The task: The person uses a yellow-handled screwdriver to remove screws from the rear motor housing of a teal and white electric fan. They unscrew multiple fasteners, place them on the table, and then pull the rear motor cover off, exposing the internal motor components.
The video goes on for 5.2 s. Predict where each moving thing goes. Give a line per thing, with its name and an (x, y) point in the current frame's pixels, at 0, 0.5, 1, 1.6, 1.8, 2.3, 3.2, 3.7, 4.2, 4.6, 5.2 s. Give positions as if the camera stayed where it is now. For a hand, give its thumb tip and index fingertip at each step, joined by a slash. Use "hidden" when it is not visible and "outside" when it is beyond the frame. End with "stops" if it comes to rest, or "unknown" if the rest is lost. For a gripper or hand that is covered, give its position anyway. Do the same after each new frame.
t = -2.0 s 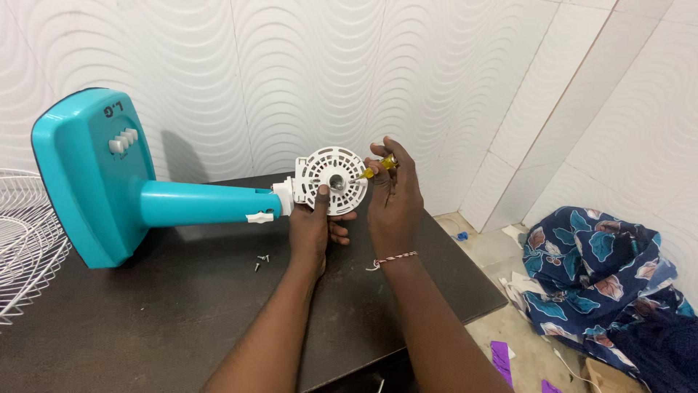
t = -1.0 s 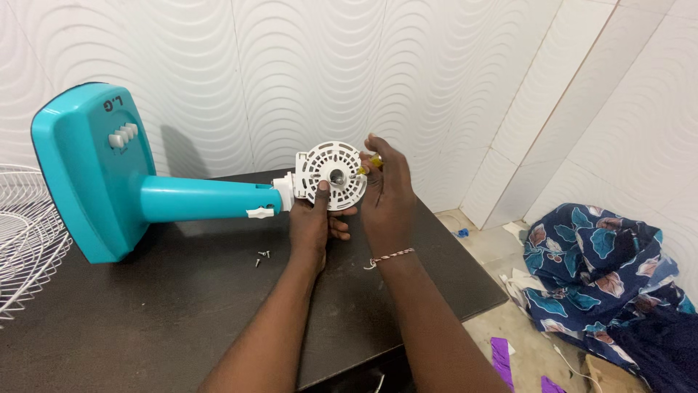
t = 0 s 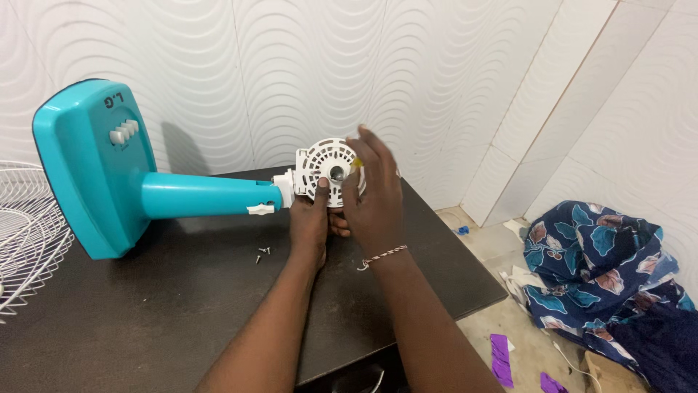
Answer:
yellow-handled screwdriver: (356, 165) (362, 166) (370, 161) (366, 166) (365, 165) (371, 160) (363, 158) (355, 159) (357, 161) (365, 155) (359, 157)
right hand: (350, 169)/(352, 139) (357, 168)/(365, 133) (362, 166)/(376, 133) (359, 168)/(371, 132) (357, 166)/(362, 139) (367, 158)/(376, 129) (352, 163)/(360, 130) (338, 164)/(344, 134) (336, 165)/(346, 131) (358, 156)/(359, 125) (340, 157)/(346, 133)

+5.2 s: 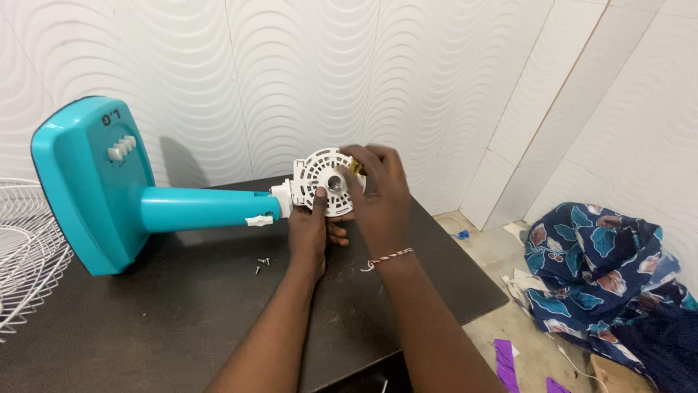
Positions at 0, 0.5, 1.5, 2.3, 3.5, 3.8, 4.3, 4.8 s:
yellow-handled screwdriver: (356, 168) (363, 159) (382, 167) (387, 176) (356, 184) (359, 189) (347, 223) (358, 225)
left hand: (321, 188)/(332, 199) (321, 185)/(331, 196) (321, 185)/(333, 196) (321, 186)/(333, 197) (321, 187)/(331, 196) (320, 189)/(330, 198) (321, 188)/(330, 194) (324, 189)/(334, 214)
right hand: (337, 168)/(343, 145) (359, 162)/(360, 131) (386, 161)/(401, 142) (403, 170)/(412, 161) (349, 189)/(357, 179) (351, 189)/(362, 179) (329, 222)/(338, 214) (343, 216)/(346, 210)

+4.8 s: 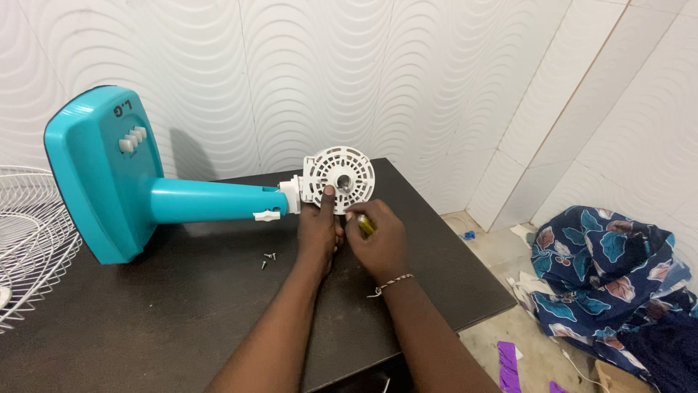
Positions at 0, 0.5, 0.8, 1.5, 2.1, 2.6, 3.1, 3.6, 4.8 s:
yellow-handled screwdriver: (364, 224) (386, 218) (400, 212) (378, 212) (379, 213) (380, 216) (381, 214) stops
left hand: (330, 186)/(340, 212) (328, 185)/(338, 214) (328, 186)/(338, 212) (335, 195)/(339, 210) (266, 234)/(271, 232) (249, 232)/(258, 228) (255, 287)/(245, 276) (255, 251)/(239, 257) (334, 231)/(298, 156)
right hand: (349, 215)/(352, 209) (378, 198)/(374, 207) (409, 196)/(399, 202) (357, 201)/(353, 201) (357, 201)/(354, 203) (357, 204)/(357, 205) (358, 203)/(356, 203) (358, 204)/(357, 203) (351, 203)/(354, 204)

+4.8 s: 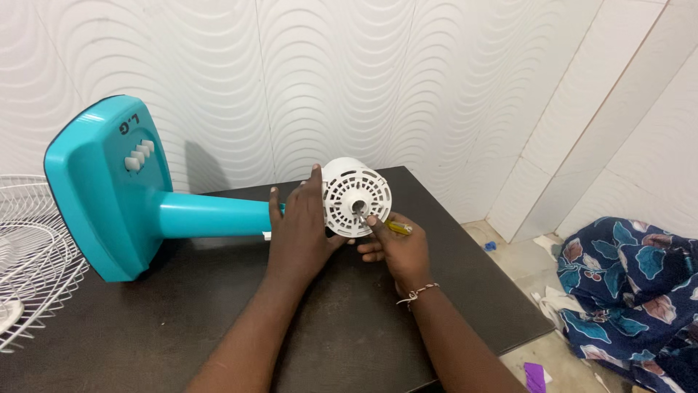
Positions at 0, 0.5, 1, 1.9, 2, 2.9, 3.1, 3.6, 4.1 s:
yellow-handled screwdriver: (395, 226) (385, 230) (357, 274) (314, 276) stops
left hand: (350, 245)/(314, 169) (354, 243)/(315, 175) (349, 246)/(312, 173) (341, 249)/(323, 179) (337, 248)/(326, 183) (332, 238)/(321, 203) (332, 238)/(321, 205) (362, 224)/(324, 206) (357, 227)/(322, 194)
right hand: (368, 217)/(371, 217) (376, 228)/(378, 219) (349, 284)/(357, 253) (316, 285)/(323, 271) (307, 287)/(314, 273) (350, 231)/(389, 191) (344, 235)/(386, 184) (353, 233)/(381, 188) (349, 234)/(378, 187)

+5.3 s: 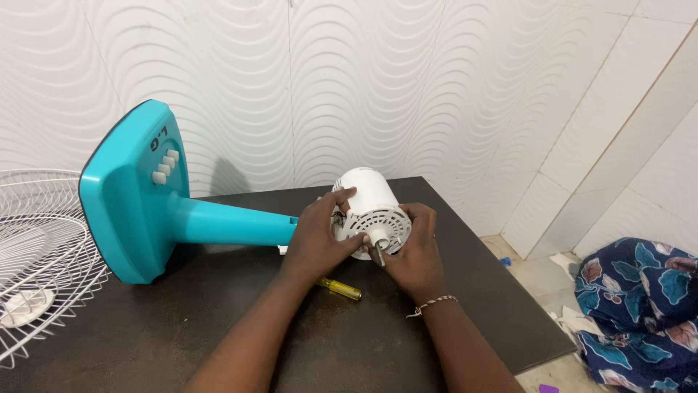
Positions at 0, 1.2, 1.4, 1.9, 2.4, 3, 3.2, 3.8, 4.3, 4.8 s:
round white slotted motor cover: (377, 233) (362, 229) (362, 229) (362, 230) (363, 233) (363, 231) (368, 234) stops
left hand: (366, 239)/(352, 193) (341, 217)/(349, 189) (342, 214)/(347, 194) (340, 216)/(347, 191) (339, 217)/(347, 192) (334, 215)/(343, 190) (337, 216)/(345, 190) (329, 223)/(329, 204) (341, 259)/(341, 220) (364, 248)/(343, 223)
right hand: (363, 243)/(405, 207) (351, 247)/(354, 198) (351, 245)/(349, 202) (351, 244)/(349, 204) (355, 249)/(372, 200) (355, 242)/(374, 203) (362, 246)/(389, 208) (358, 260)/(390, 205) (367, 255)/(391, 203) (363, 258)/(400, 208)

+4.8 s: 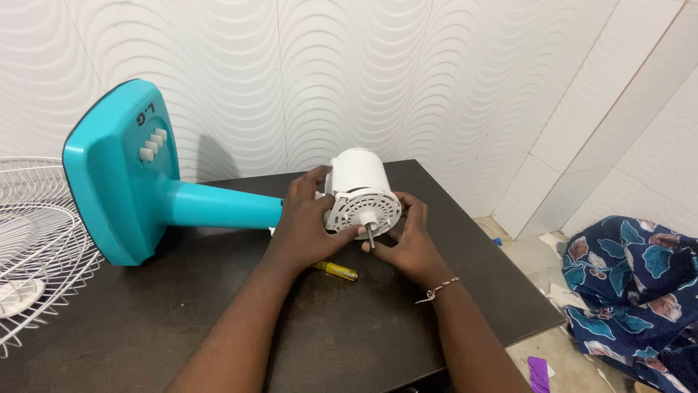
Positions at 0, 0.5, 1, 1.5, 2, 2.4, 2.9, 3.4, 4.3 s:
teal and white electric fan: (203, 204) (220, 204) (210, 221) (188, 220) (188, 219) (189, 219) (190, 222) (10, 344) (10, 344)
round white slotted motor cover: (366, 214) (364, 218) (364, 220) (365, 222) (363, 222) (363, 225) (373, 227) (379, 234) (219, 231)
left hand: (361, 232)/(339, 207) (347, 210)/(339, 212) (348, 209)/(340, 208) (349, 216)/(338, 214) (316, 226)/(328, 207) (319, 223)/(330, 204) (330, 225)/(333, 208) (345, 237)/(340, 215) (148, 230)/(161, 240)
right hand: (360, 243)/(396, 192) (357, 259)/(391, 193) (360, 246)/(394, 204) (361, 248)/(395, 210) (361, 248)/(382, 218) (360, 250)/(377, 222) (366, 246)/(380, 219) (380, 229)/(382, 217) (412, 203)/(386, 228)

